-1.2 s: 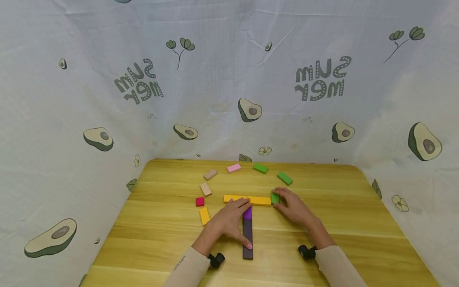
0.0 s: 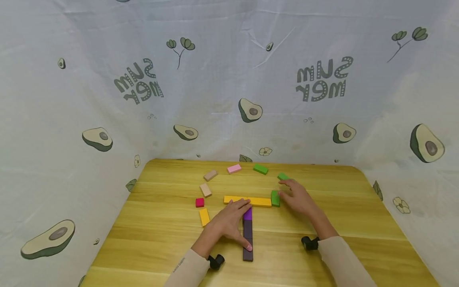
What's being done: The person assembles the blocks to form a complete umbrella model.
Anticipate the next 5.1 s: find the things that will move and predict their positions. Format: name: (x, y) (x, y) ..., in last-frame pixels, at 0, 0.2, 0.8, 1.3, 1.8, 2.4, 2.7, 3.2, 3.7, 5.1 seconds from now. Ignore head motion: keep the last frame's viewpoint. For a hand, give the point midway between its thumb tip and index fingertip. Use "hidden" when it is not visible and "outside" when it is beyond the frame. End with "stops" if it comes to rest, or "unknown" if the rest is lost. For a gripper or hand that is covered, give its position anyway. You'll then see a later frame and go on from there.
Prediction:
green block: (283, 177) (285, 180) (285, 179) (285, 180) (277, 180) (269, 183) stops
right hand: (288, 188) (291, 181) (294, 179) (295, 183) (288, 182) (278, 184) stops

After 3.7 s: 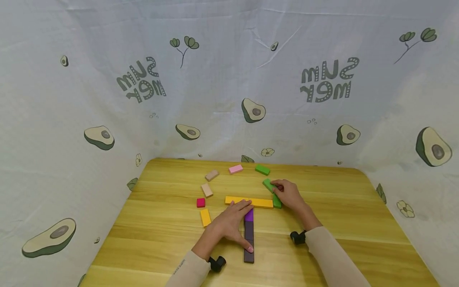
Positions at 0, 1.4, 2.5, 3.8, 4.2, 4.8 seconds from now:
green block: (263, 170) (263, 170) (263, 171) (258, 173) (254, 179) (255, 178)
right hand: (281, 187) (281, 185) (276, 175) (269, 175) (266, 179) (267, 179)

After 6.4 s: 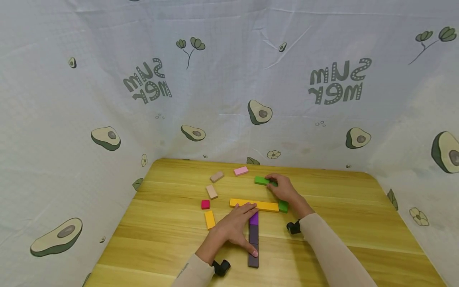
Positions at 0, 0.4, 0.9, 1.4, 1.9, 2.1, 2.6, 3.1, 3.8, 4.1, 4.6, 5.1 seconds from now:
plain wooden block: (212, 191) (212, 191) (212, 191) (212, 191) (212, 191) (212, 191) (212, 191) (212, 192) (219, 192) (223, 195) (226, 197) (226, 197)
right hand: (275, 182) (280, 187) (282, 196) stops

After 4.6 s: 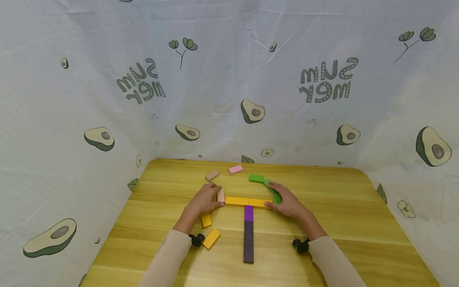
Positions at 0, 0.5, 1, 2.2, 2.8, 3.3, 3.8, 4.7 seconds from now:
plain wooden block: (212, 175) (212, 175) (212, 175) (212, 175) (212, 175) (212, 175) (212, 176) (226, 179)
left hand: (231, 197) (231, 196) (232, 197) (230, 197) (222, 180) (220, 177) (220, 178) (234, 180)

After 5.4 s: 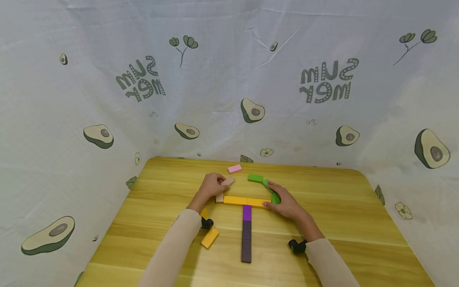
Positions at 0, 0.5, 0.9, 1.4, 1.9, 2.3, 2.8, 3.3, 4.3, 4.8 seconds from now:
pink block: (235, 168) (235, 168) (235, 168) (235, 168) (235, 168) (235, 168) (235, 168) (234, 169) (239, 172) (240, 177)

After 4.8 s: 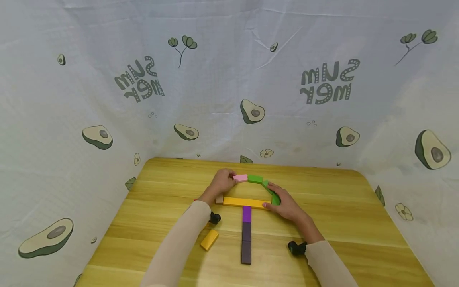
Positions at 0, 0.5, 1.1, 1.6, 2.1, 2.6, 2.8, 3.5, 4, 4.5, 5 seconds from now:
left hand: (246, 179) (245, 180) (245, 180) (245, 180) (242, 180) (233, 187) (229, 193) (231, 217) (227, 235) (224, 240) (223, 238)

